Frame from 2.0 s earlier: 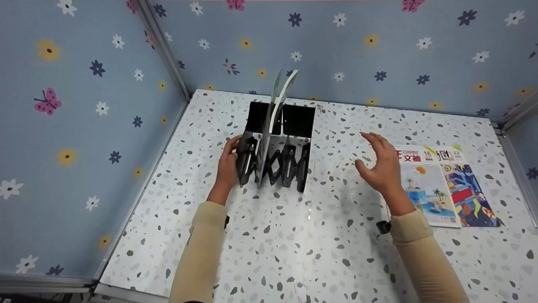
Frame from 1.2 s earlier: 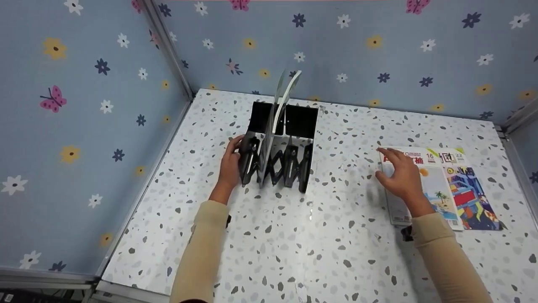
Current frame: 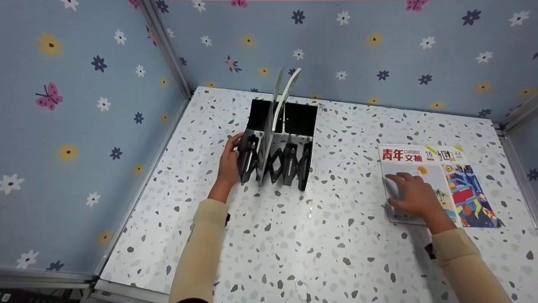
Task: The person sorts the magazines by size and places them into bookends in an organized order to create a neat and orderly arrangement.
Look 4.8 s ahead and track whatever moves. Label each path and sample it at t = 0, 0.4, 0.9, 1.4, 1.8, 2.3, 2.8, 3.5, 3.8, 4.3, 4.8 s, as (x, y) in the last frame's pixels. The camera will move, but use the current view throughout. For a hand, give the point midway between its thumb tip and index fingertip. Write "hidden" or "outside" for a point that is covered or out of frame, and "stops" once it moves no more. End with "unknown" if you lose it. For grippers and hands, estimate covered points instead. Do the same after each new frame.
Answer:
right hand: (381, 183) (380, 195) (381, 203) (380, 204) (380, 205) (380, 206) (383, 203) (382, 199) (381, 193) (385, 190) (390, 182)

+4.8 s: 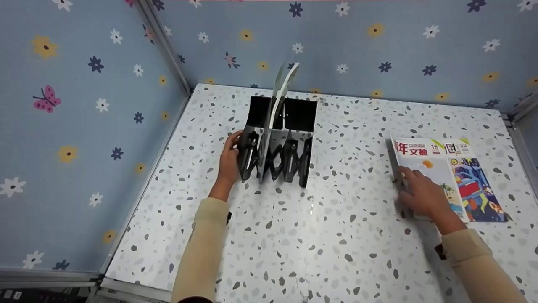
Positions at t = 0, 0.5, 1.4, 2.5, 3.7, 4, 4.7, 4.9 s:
magazine with red title, beach cover and dark back: (430, 175) (432, 175) (439, 173) (435, 167) (419, 153) (416, 149) (406, 140) (402, 136)
right hand: (393, 177) (394, 176) (403, 168) (410, 160) (416, 149) (414, 145) (407, 140) (405, 139)

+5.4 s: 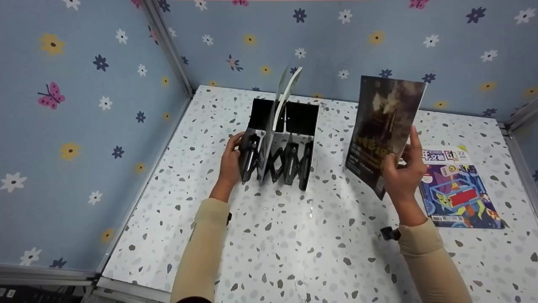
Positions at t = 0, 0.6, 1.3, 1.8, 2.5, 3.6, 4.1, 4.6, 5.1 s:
magazine with red title, beach cover and dark back: (383, 131) (379, 120) (372, 100) (361, 95) (337, 96) (314, 107) (307, 107) (303, 108) (302, 114)
right hand: (396, 138) (390, 131) (381, 118) (369, 113) (340, 114) (311, 122) (302, 127) (296, 132) (293, 138)

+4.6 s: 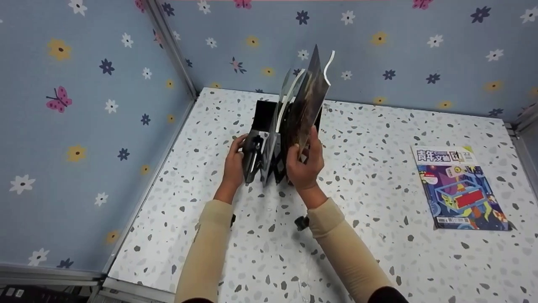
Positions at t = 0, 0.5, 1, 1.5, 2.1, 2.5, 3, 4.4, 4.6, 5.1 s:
magazine with red title, beach cover and dark back: (306, 109) (305, 116) (303, 124) (299, 126) (296, 132) (294, 132) (295, 135) (294, 137) (295, 137) (299, 134)
right hand: (299, 134) (296, 140) (293, 145) (291, 148) (290, 155) (290, 159) (291, 160) (292, 153) stops

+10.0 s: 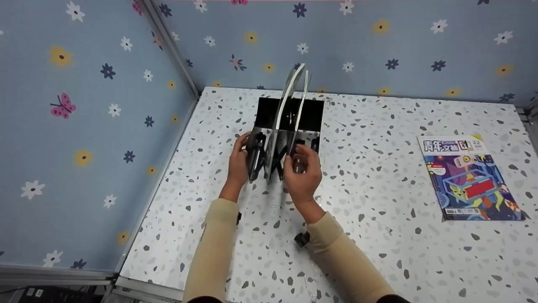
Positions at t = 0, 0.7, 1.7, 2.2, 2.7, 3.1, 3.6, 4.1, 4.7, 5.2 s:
right hand: (287, 148) (290, 145) (316, 140) (334, 140) (350, 138) (358, 140) (379, 138) (396, 139) (410, 140) (420, 142)

